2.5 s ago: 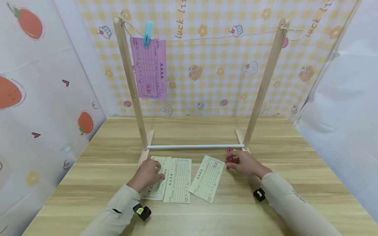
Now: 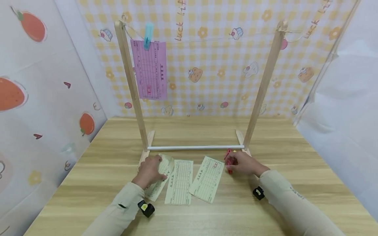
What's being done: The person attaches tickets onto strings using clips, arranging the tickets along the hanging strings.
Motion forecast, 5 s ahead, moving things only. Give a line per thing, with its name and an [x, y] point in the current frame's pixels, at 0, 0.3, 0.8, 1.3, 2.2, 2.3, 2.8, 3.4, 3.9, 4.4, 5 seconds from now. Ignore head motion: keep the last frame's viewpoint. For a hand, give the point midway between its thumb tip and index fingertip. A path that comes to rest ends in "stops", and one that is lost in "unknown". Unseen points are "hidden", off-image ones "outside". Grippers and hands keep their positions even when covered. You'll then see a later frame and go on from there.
pale yellow paper ticket: [160, 178] [160, 176] [159, 174] [159, 171] [166, 159] [167, 158] [169, 154] [172, 151] [172, 149] [173, 147] [175, 144]
red clothespin: [228, 159] [228, 159] [228, 159] [228, 158] [229, 156] [229, 156] [228, 153] [228, 152] [223, 147] [221, 143] [221, 143]
left hand: [161, 170] [159, 168] [154, 162] [155, 159] [164, 149] [165, 148] [166, 145] [169, 143] [169, 141] [170, 139] [170, 136]
right hand: [225, 167] [225, 167] [226, 165] [226, 164] [226, 161] [226, 160] [224, 157] [226, 153] [219, 146] [217, 142] [217, 142]

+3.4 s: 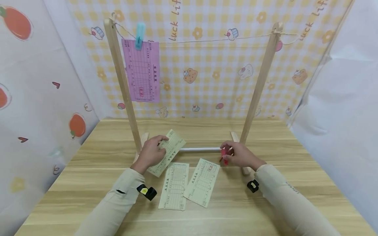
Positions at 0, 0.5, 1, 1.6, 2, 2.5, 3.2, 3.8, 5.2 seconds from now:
pale yellow paper ticket: [167, 153] [166, 151] [168, 149] [169, 146] [170, 146] [169, 146] [172, 145] [176, 141] [178, 133]
red clothespin: [223, 154] [218, 149] [216, 145] [216, 145] [216, 145] [216, 145] [216, 144] [216, 141] [215, 130]
left hand: [163, 145] [163, 143] [164, 141] [165, 138] [165, 138] [164, 139] [167, 138] [169, 135] [170, 125]
right hand: [221, 155] [214, 149] [212, 144] [212, 144] [213, 144] [212, 142] [214, 140] [212, 138] [211, 127]

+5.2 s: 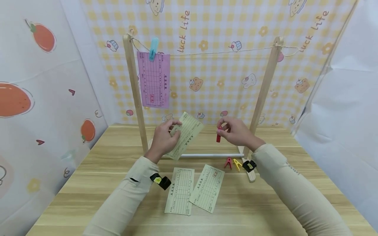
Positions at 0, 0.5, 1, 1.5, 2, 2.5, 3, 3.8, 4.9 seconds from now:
pale yellow paper ticket: [184, 136] [186, 131] [187, 126] [188, 121] [188, 117] [187, 112] [189, 107] [189, 100] [186, 92]
red clothespin: [219, 134] [218, 129] [217, 126] [216, 122] [215, 117] [214, 111] [213, 104] [210, 93] [206, 82]
left hand: [178, 129] [179, 124] [179, 118] [180, 114] [181, 109] [181, 104] [181, 99] [181, 91] [176, 82]
right hand: [216, 131] [215, 126] [214, 122] [214, 118] [213, 112] [213, 107] [212, 101] [209, 89] [206, 76]

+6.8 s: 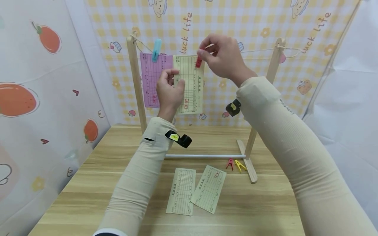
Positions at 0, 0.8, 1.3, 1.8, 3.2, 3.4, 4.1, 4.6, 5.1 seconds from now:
red clothespin: [200, 58] [195, 44] [195, 45] [193, 47] [187, 55] stops
right hand: [198, 50] [194, 33] [195, 32] [191, 33] [182, 44] [182, 45] [181, 46] [184, 43] [196, 43]

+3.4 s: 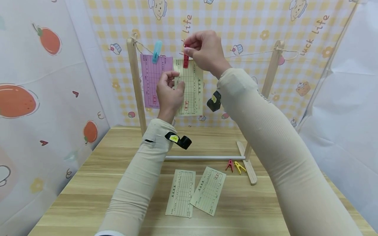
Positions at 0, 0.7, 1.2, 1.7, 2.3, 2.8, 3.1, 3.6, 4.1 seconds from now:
left hand: [179, 77] [179, 77] [179, 78] [178, 80] [176, 78] [168, 83] [163, 89] [165, 106] [172, 126]
right hand: [182, 47] [180, 48] [184, 45] [195, 45] [213, 53] [225, 67] [231, 77] [237, 97] [238, 119]

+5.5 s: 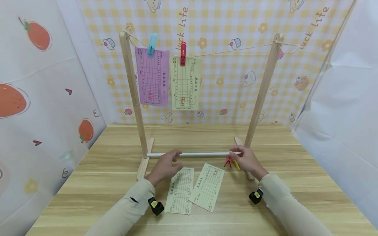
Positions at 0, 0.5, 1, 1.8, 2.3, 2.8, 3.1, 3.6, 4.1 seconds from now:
left hand: [180, 159] [182, 168] [183, 177] [182, 184] [182, 180] [181, 175] stops
right hand: [229, 152] [227, 158] [226, 162] [223, 162] [222, 163] [223, 162] [223, 164] [223, 166] [223, 168]

